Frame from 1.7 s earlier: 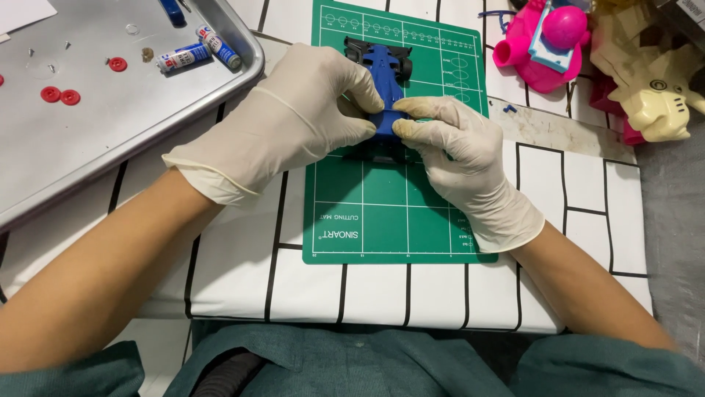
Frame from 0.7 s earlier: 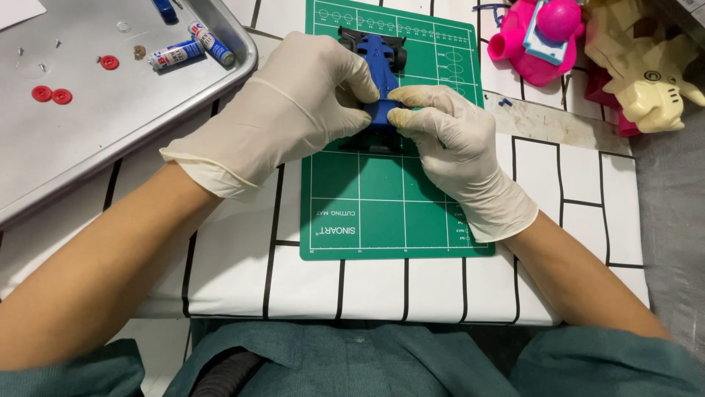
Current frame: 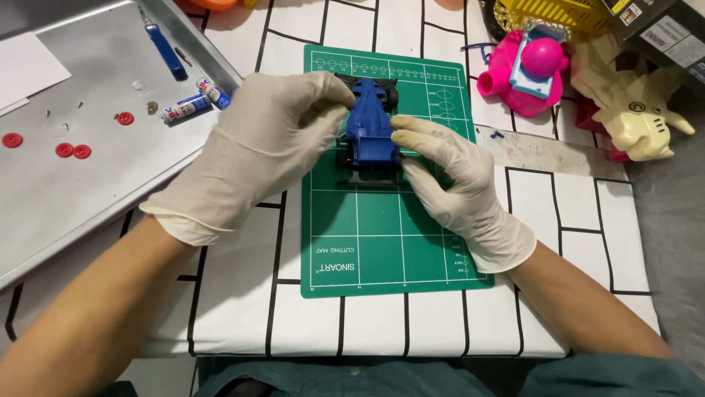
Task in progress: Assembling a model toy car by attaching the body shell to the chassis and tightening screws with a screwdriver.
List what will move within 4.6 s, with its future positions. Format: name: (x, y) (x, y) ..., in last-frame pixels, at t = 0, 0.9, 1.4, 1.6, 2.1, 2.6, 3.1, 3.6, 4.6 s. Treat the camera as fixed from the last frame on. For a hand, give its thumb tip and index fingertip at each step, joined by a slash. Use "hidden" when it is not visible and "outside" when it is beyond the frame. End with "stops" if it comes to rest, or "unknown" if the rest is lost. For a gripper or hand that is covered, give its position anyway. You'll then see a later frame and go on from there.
red roller wheel: (125, 118) (125, 118) (215, 137) (256, 146) (370, 170) (390, 191) (417, 180) (406, 183) (404, 183)
left hand: (346, 112)/(359, 108) (95, 116)/(134, 87) (138, 126)/(137, 117) (126, 120)/(141, 110) (367, 177)/(389, 138) (382, 196)/(405, 140) (383, 171)/(401, 117) (367, 190)/(390, 128) (371, 181)/(387, 118)
right hand: (405, 155)/(397, 137) (421, 138)/(411, 125) (420, 142)/(409, 126) (422, 140)/(412, 125) (392, 180)/(408, 157) (386, 190)/(404, 177) (413, 181)/(423, 164) (405, 190)/(410, 179) (398, 203)/(408, 169)

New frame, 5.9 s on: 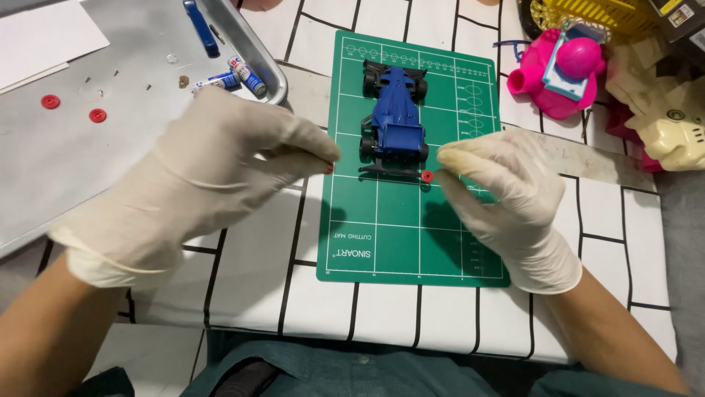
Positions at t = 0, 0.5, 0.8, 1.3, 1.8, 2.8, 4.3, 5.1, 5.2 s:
red roller wheel: (328, 169) (359, 170) (358, 168) (352, 170) (348, 173) (355, 179) stops
red roller wheel: (98, 115) (98, 115) (98, 115) (98, 115) (98, 115) (98, 115) (398, 108) (431, 64) (425, 67)
left hand: (327, 172)/(336, 157) (357, 168)/(369, 149) (355, 162)/(367, 151) (350, 149)/(358, 130) (334, 156)/(360, 130) (292, 104)/(294, 107) (398, 109)/(397, 83) (393, 125)/(391, 63) (394, 123)/(390, 60)
right hand: (437, 156)/(446, 153) (363, 174)/(372, 153) (361, 164)/(364, 151) (360, 164)/(356, 145) (359, 162)/(345, 151) (384, 154)/(384, 124) (396, 106)/(406, 68) (431, 69)/(450, 21) (425, 74)/(444, 27)

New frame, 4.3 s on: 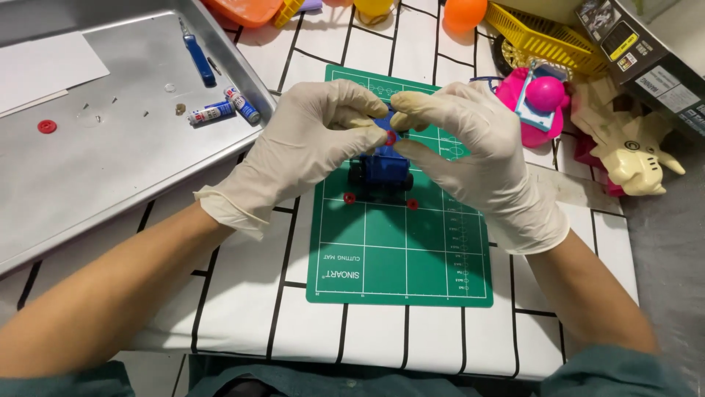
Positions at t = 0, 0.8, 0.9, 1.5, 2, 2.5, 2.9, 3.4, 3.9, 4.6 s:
red roller wheel: (390, 138) (418, 98) (413, 101) (407, 106) stops
red roller wheel: (46, 126) (46, 126) (46, 126) (46, 126) (46, 126) (46, 126) (46, 126) (46, 126) (46, 126) (65, 125)
left hand: (389, 138)/(388, 115) (385, 152)/(383, 96) (386, 150)/(381, 94) (388, 157)/(383, 104) (387, 157)/(385, 106) (388, 155)/(388, 105) (389, 159)/(387, 105) (388, 161)/(386, 103) (37, 116)/(41, 110) (58, 131)/(52, 119)
right hand: (388, 136)/(398, 103) (419, 102)/(435, 61) (413, 106)/(429, 66) (409, 110)/(419, 75) (407, 109)/(416, 75) (405, 109)/(405, 96) (408, 111)/(403, 100) (424, 104)/(413, 90) (433, 96)/(420, 85) (437, 96)/(426, 84)

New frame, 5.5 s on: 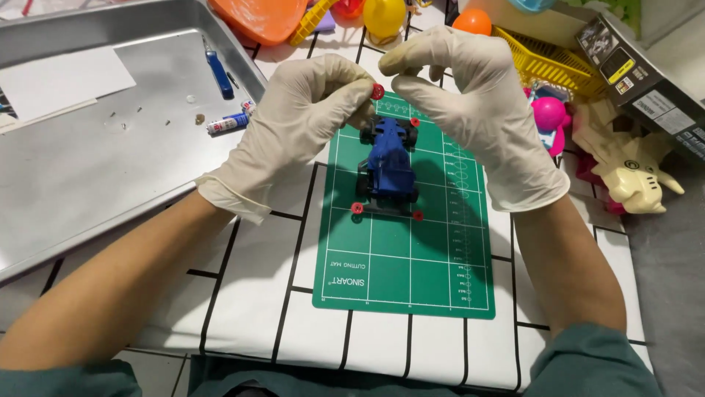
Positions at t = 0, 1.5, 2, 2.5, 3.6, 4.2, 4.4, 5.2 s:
red roller wheel: (377, 92) (360, 112) stops
left hand: (372, 87)/(373, 98) (359, 159)/(350, 139) (363, 171)/(355, 163) (374, 176)/(361, 164) (375, 178)/(364, 163) (376, 180)/(362, 164) (376, 179)/(363, 163) (156, 114)/(155, 108)
right hand: (391, 77)/(386, 67) (362, 118)/(354, 107) (363, 116)/(354, 107) (363, 118)/(357, 109) (368, 114)/(356, 103) (364, 114)/(356, 108) (368, 110)/(357, 100) (471, 151)/(459, 127)

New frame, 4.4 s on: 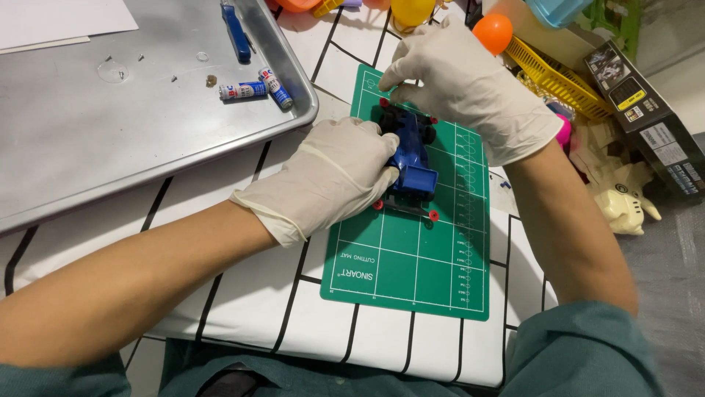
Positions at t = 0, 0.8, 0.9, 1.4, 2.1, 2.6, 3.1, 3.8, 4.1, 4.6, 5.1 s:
blue screwdriver: (236, 32) (236, 32) (236, 32) (236, 32) (251, 41) (359, 86) (506, 148) (558, 227) (528, 246) (510, 238) (501, 239)
small metal screw: (174, 78) (174, 78) hidden hidden hidden hidden hidden hidden (474, 220) (470, 218) (463, 220)
left hand: (398, 172)/(383, 153) (177, 67)/(173, 60) (171, 87)/(167, 73) (166, 76)/(164, 77) (251, 56)/(247, 56) (483, 172)/(498, 168) (503, 170)/(494, 166) (464, 227)/(470, 219) (453, 217)/(455, 212) (449, 215)/(455, 213) (447, 218)/(448, 215)
right hand: (394, 98)/(384, 86) (500, 156)/(494, 130) (508, 159)/(501, 135) (519, 171)/(519, 146) (509, 168)/(509, 144) (471, 179)/(535, 129) (483, 139)/(514, 112) (561, 240)/(579, 221) (511, 256)/(538, 236) (508, 250)/(519, 233) (495, 249)/(511, 234)

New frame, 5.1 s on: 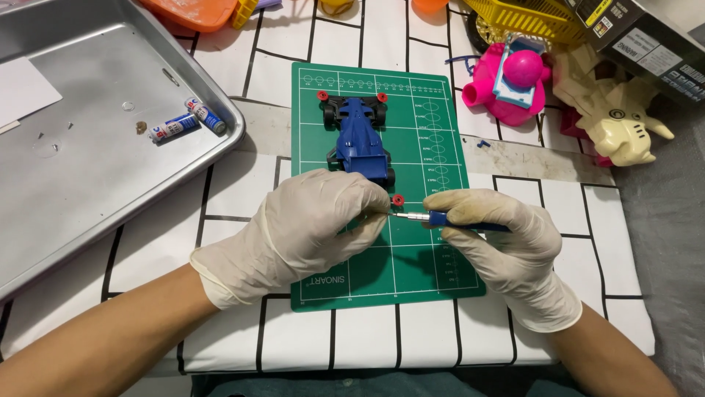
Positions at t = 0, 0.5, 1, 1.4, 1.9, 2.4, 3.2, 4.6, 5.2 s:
blue screwdriver: (449, 221) (439, 227) (438, 230) (438, 229) (459, 222) (477, 181) (442, 186) (420, 181) (421, 189)
small metal screw: (390, 214) (389, 220) (389, 223) (389, 223) (395, 217) (415, 203) (395, 200) stops
left hand: (384, 212)/(381, 210) (383, 215)/(379, 216) (385, 218)/(380, 217) (385, 219)/(383, 217) (377, 219)/(385, 202) (372, 210)/(385, 185) (371, 225)/(386, 161) (380, 203)/(389, 175) (378, 201)/(388, 178)
right hand: (444, 233)/(456, 214) (439, 237)/(446, 228) (436, 242)/(443, 230) (438, 240)/(446, 228) (450, 235)/(465, 210) (463, 196)/(502, 157) (428, 199)/(458, 156) (435, 173)/(435, 154) (428, 185)/(445, 165)

